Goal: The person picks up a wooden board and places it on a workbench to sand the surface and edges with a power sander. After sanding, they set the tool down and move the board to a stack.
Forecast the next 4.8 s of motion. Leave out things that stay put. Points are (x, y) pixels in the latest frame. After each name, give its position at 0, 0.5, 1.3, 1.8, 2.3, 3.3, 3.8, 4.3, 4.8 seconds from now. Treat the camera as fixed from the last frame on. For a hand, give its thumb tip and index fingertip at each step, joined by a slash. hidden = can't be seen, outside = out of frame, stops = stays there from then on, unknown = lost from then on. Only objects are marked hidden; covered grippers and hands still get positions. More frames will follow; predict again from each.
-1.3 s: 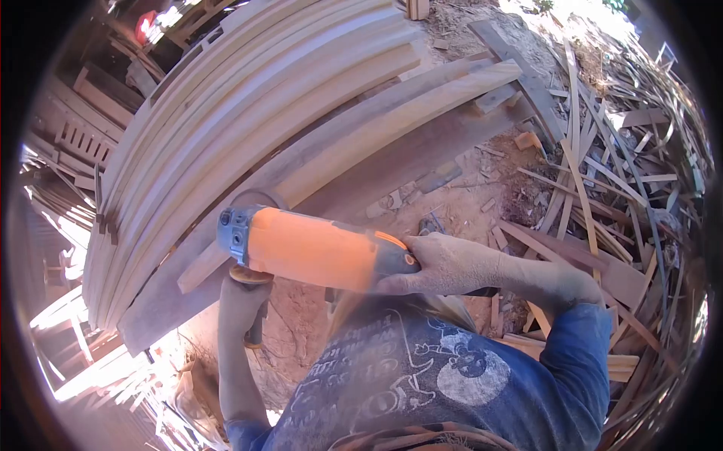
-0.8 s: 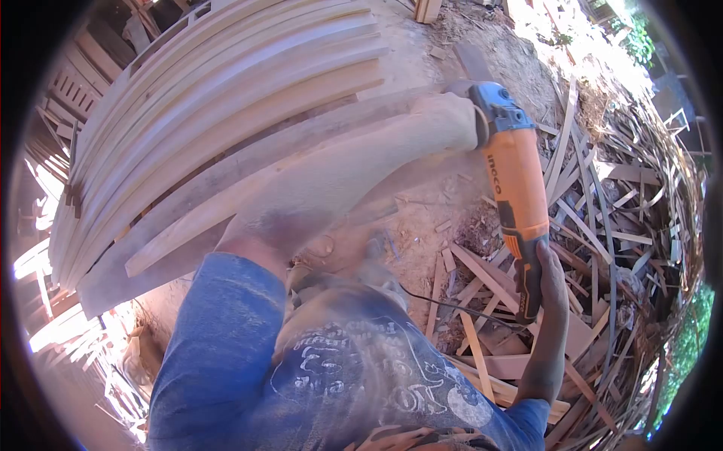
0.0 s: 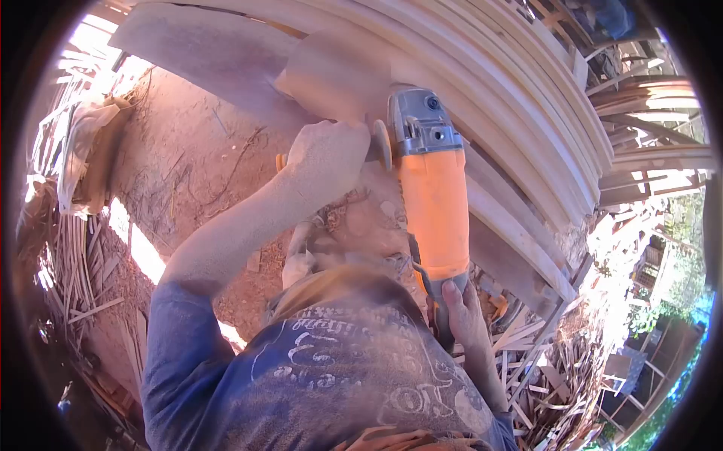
orange angle grinder sander: (435, 205) (390, 158) (565, 347) (510, 267) (353, 146) (375, 168) (434, 233) (445, 239) (390, 191)
left hand: (351, 162)/(350, 145) (322, 135)/(316, 122) (567, 307)/(570, 304) (462, 220)/(469, 205) (270, 108)/(266, 99) (302, 116)/(299, 106) (374, 176)/(369, 169) (396, 170)/(399, 152) (333, 163)/(324, 148)
right hand: (448, 280)/(435, 275) (432, 238)/(437, 228) (554, 374)/(534, 375) (502, 326)/(490, 316) (378, 211)/(387, 203) (392, 238)/(405, 229) (438, 307)/(435, 293) (440, 308)/(429, 300) (419, 275)/(431, 256)

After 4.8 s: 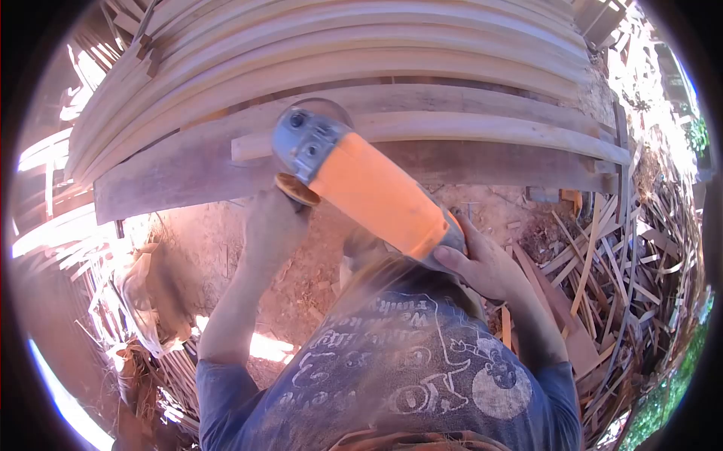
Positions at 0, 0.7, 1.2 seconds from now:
orange angle grinder sander: (371, 192) (538, 205) (365, 173)
left hand: (311, 202)/(297, 195) (473, 153)/(473, 148) (304, 181)/(291, 181)
right hand: (438, 253)/(452, 219) (548, 268)/(536, 261) (438, 228)/(452, 207)

